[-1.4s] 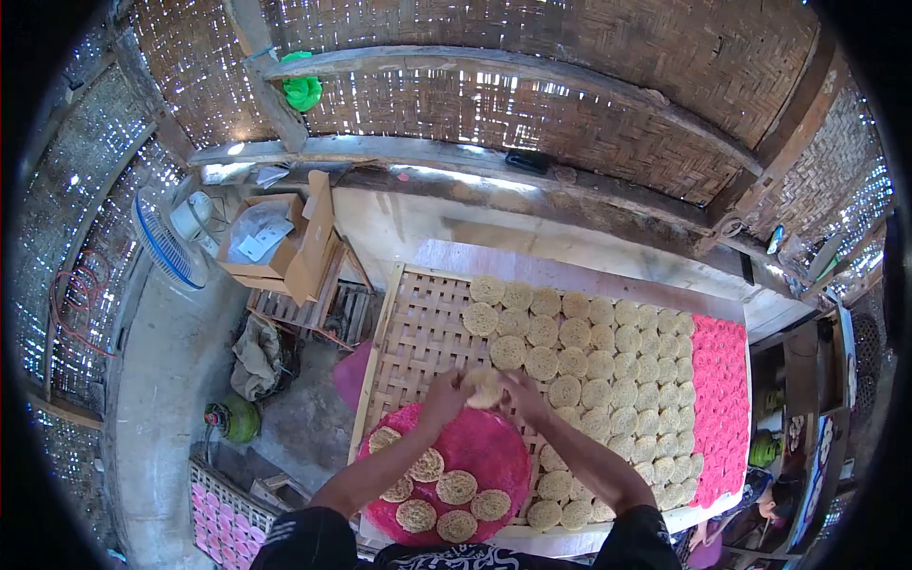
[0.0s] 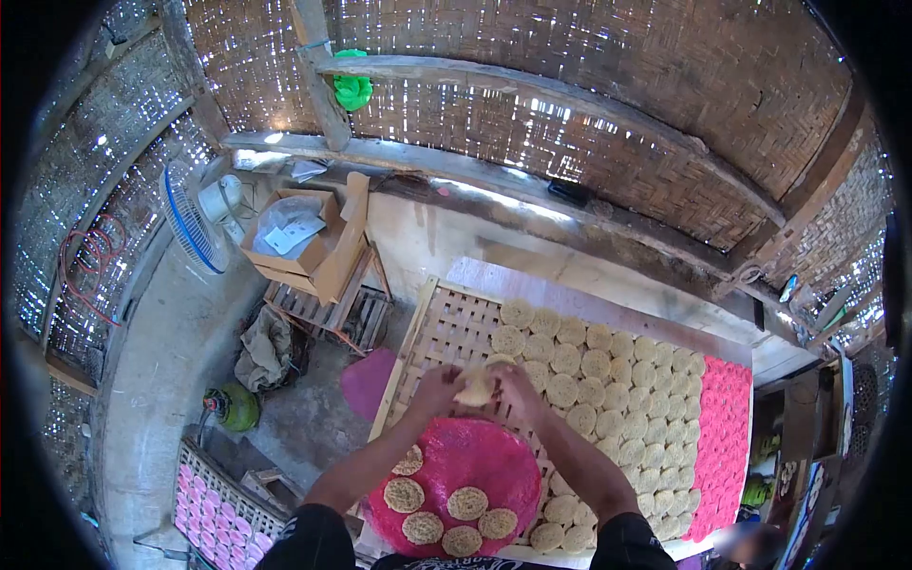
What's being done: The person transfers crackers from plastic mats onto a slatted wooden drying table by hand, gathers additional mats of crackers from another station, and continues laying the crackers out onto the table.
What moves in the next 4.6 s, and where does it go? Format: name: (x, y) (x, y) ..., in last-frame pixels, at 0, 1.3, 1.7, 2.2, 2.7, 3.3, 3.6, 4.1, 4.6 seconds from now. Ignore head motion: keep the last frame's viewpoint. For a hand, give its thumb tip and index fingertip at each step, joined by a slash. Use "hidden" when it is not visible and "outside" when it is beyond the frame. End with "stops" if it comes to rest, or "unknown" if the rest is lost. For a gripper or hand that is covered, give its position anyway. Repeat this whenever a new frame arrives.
round tan cracker: (476, 386) (485, 308) stops
round tan cracker: (408, 459) (398, 427) (472, 337) stops
round tan cracker: (403, 494) (403, 494) (403, 494) (403, 494) (396, 489) (467, 360) stops
round tan cracker: (467, 503) (467, 503) (467, 503) (467, 503) (467, 503) (467, 503) (467, 503) (465, 497) (548, 428)
left hand: (468, 383)/(466, 373) (402, 435)/(400, 421) (466, 339)/(459, 325) (433, 360)/(427, 347) (395, 447)/(392, 436) (460, 360)/(452, 352) (450, 364)/(444, 353) (458, 479)/(457, 470) (546, 423)/(542, 413)
right hand: (485, 381)/(482, 374) (413, 425)/(408, 420) (481, 338)/(484, 329) (440, 443)/(433, 424) (409, 488)/(403, 479) (473, 365)/(482, 351) (478, 398)/(491, 379) (466, 513)/(471, 500) (559, 425)/(560, 418)

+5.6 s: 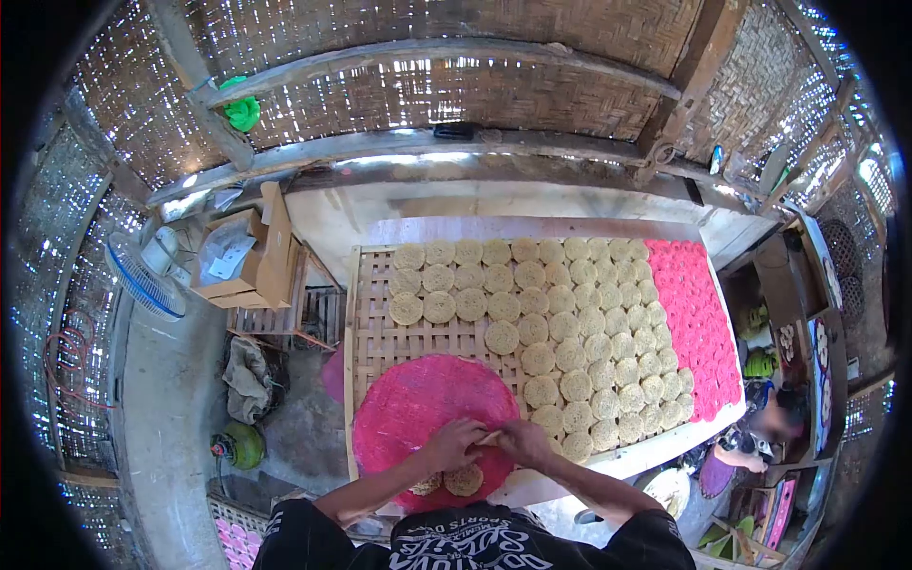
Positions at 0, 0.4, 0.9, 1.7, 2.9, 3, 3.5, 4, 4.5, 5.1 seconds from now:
round tan cracker: (489, 437) (475, 340) (473, 333) stops
round tan cracker: (426, 483) (426, 483) (426, 483) (426, 416) (438, 335) stops
round tan cracker: (463, 479) (463, 479) (463, 479) (463, 479) (454, 473) (453, 467) (444, 469) (435, 382) (402, 338) (404, 339)
left hand: (479, 452)/(489, 433) (468, 341)/(460, 333) (431, 363)/(426, 356) (414, 413)/(413, 406) (438, 470)/(438, 457) (437, 473)/(439, 456) (437, 473)/(438, 454) (435, 453)/(418, 424) (400, 344)/(387, 332) (373, 401)/(366, 390)
right hand: (500, 443)/(501, 432) (484, 340)/(488, 327) (448, 417)/(448, 394) (428, 403)/(427, 407) (471, 481)/(460, 468) (466, 467)/(461, 457) (465, 484)/(445, 472) (441, 375)/(436, 369) (410, 331)/(412, 320) (468, 363)/(473, 356)

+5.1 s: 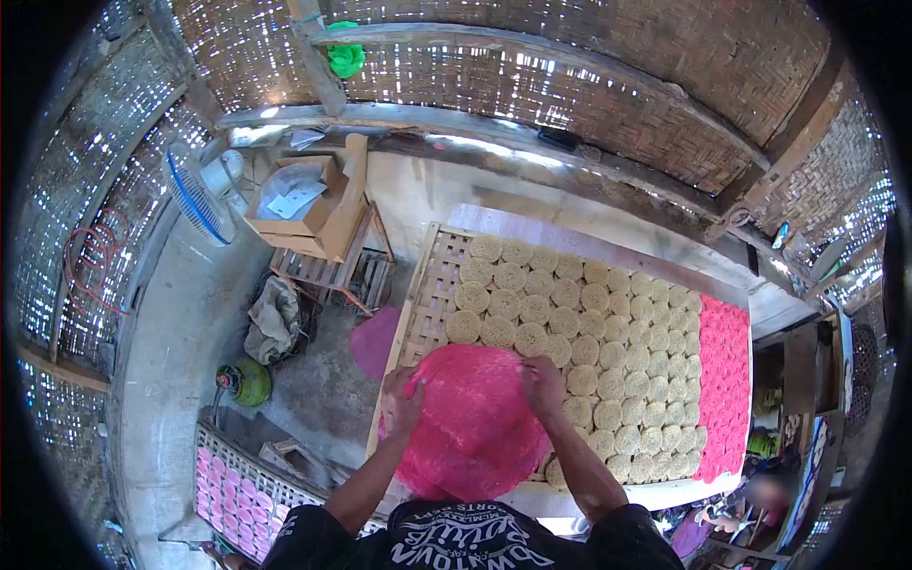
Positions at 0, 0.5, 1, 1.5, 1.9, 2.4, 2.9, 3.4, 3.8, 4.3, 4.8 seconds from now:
round pink plastic mat: (472, 420) (632, 400) stops
round tan cracker: hidden (473, 397) (453, 386) (435, 376) (410, 356) (424, 311) (440, 266) stops
round tan cracker: hidden (507, 386) (508, 384) (528, 361) (459, 249) (452, 240) stops
round tan cracker: hidden (435, 376) (435, 376) (435, 376) (435, 376) (435, 376) (439, 376) (439, 384) (416, 390) (438, 344) (434, 294)
left hand: (422, 383)/(417, 370) (471, 409)/(467, 392) (488, 404)/(479, 389) (423, 364)/(423, 367) (394, 343)/(395, 336) (417, 308)/(410, 296) (438, 376)/(439, 353) (436, 384)/(438, 361) (405, 391)/(402, 383) (436, 393)/(435, 368) (419, 421)/(422, 394)
right hand: (525, 368)/(530, 362) (673, 440)/(677, 443) (499, 405)/(507, 391) (544, 343)/(541, 348) (461, 240)/(461, 232) (441, 269)/(437, 270) (442, 264)/(447, 255) (447, 332)/(454, 325) (450, 382)/(458, 385) (442, 330)/(438, 332) (440, 288)/(445, 273)

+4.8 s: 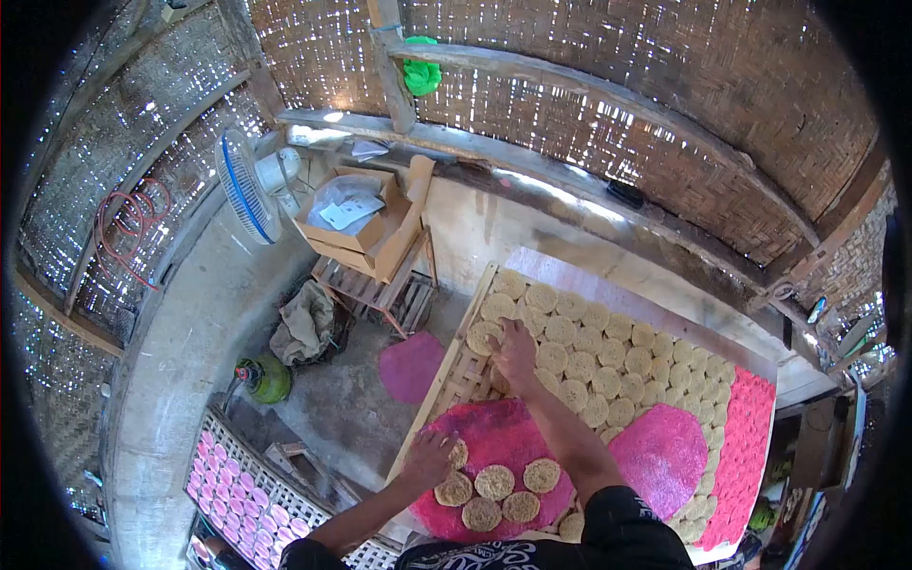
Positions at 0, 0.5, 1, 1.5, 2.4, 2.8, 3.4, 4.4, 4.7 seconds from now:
round pink plastic mat: (490, 469) (490, 469) (490, 469) (488, 468) (490, 469) (490, 468) (492, 467) (584, 487) (663, 486)
round tan cracker: (453, 453) (443, 475) (472, 380) (474, 369) stops
round tan cracker: (453, 487) (453, 487) (453, 487) (453, 487) (453, 487) (453, 487) (453, 487) (563, 508) (649, 499)
round tan cracker: (494, 482) (494, 482) (494, 482) (494, 482) (494, 482) (494, 482) (494, 482) (599, 501) (671, 498)
round tan cracker: (482, 513) (482, 513) (482, 513) (482, 513) (482, 513) (482, 513) (482, 513) (573, 533) (645, 522)
round tan cracker: (522, 506) (522, 506) (522, 506) (522, 506) (522, 506) (522, 506) (522, 506) (608, 519) (668, 516)
round tan cracker: (542, 476) (542, 476) (542, 476) (542, 476) (542, 476) (542, 476) (542, 476) (636, 484) (695, 492)
left hand: (449, 462)/(456, 437) (434, 480)/(437, 467) (429, 465)/(419, 439) (418, 469)/(406, 449) (431, 466)/(416, 454) (434, 469)/(416, 457) (438, 462)/(412, 452) (563, 472)/(556, 456) (651, 464)/(647, 451)
right hand: (494, 334)/(501, 320) (469, 467)/(461, 489) (474, 376)/(476, 367) (545, 433)/(560, 418) (561, 487)/(571, 484) (558, 487)/(564, 484) (556, 484)/(560, 478) (650, 498)/(646, 494) (704, 506)/(699, 503)

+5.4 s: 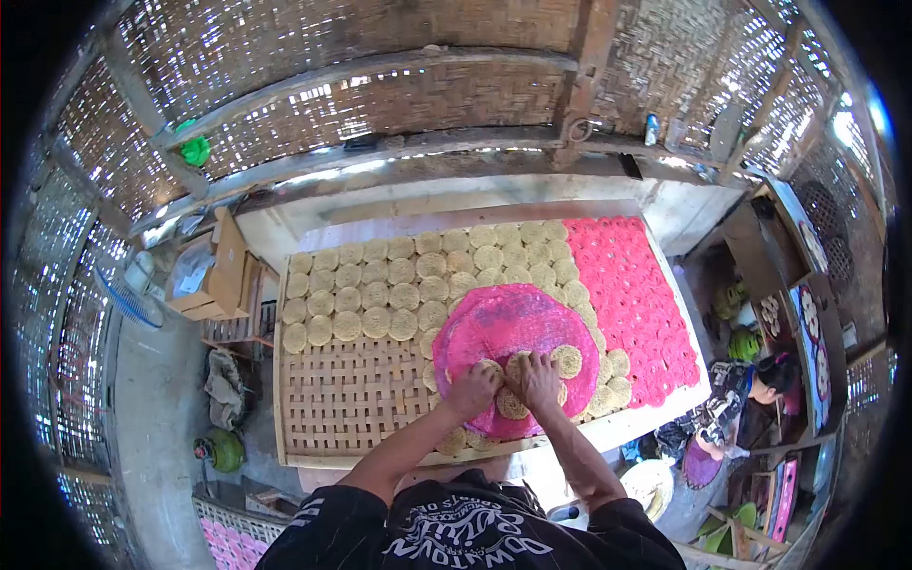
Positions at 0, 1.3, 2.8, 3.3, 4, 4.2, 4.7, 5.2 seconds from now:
round tan cracker: (489, 372) (350, 369) (370, 351) stops
round tan cracker: (519, 368) (397, 355) stops
round tan cracker: (512, 403) (512, 403) (417, 411) (404, 381) stops
round tan cracker: (557, 393) (557, 393) (557, 393) (557, 393) (553, 392) (543, 393) (412, 417) (414, 409)
left hand: (491, 393)/(491, 381) (348, 367)/(346, 359) (420, 410)/(426, 408) (401, 383)/(396, 372) (394, 393)/(387, 388) (410, 403)/(407, 402) (403, 422)/(401, 406) (403, 413)/(398, 392)
right hand: (511, 373)/(524, 361) (403, 348)/(411, 335) (413, 437)/(410, 424) (411, 385)/(419, 371) (552, 395)/(573, 387) (540, 402)/(551, 398) (419, 428)/(421, 416) (416, 415)/(427, 403)

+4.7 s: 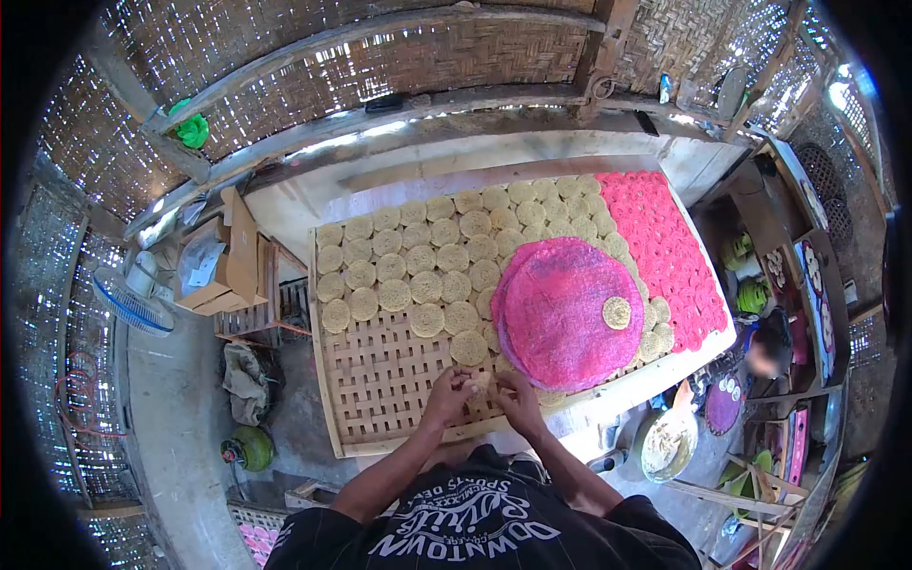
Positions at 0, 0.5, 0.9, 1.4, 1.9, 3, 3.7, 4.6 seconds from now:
round pink plastic mat: (567, 313) (567, 313) (567, 313) (567, 313) (567, 313) (569, 315) (597, 278) (673, 269)
round tan cracker: (616, 312) (616, 312) (616, 312) (614, 315) (553, 389) (486, 407) hidden hidden
left hand: (475, 389)/(470, 373) (472, 379)/(465, 358) (469, 377)/(464, 367) (471, 381)/(465, 374) (476, 394)/(474, 403) (475, 407)/(469, 397) (509, 361)/(500, 350) (528, 338)/(527, 330)
right hand: (497, 393)/(496, 379) (485, 379)/(494, 366) (517, 363)/(526, 352) (619, 314)/(624, 304) (556, 391)/(561, 382) (526, 363)/(537, 340) (634, 288)/(623, 290) (588, 343)/(593, 324)

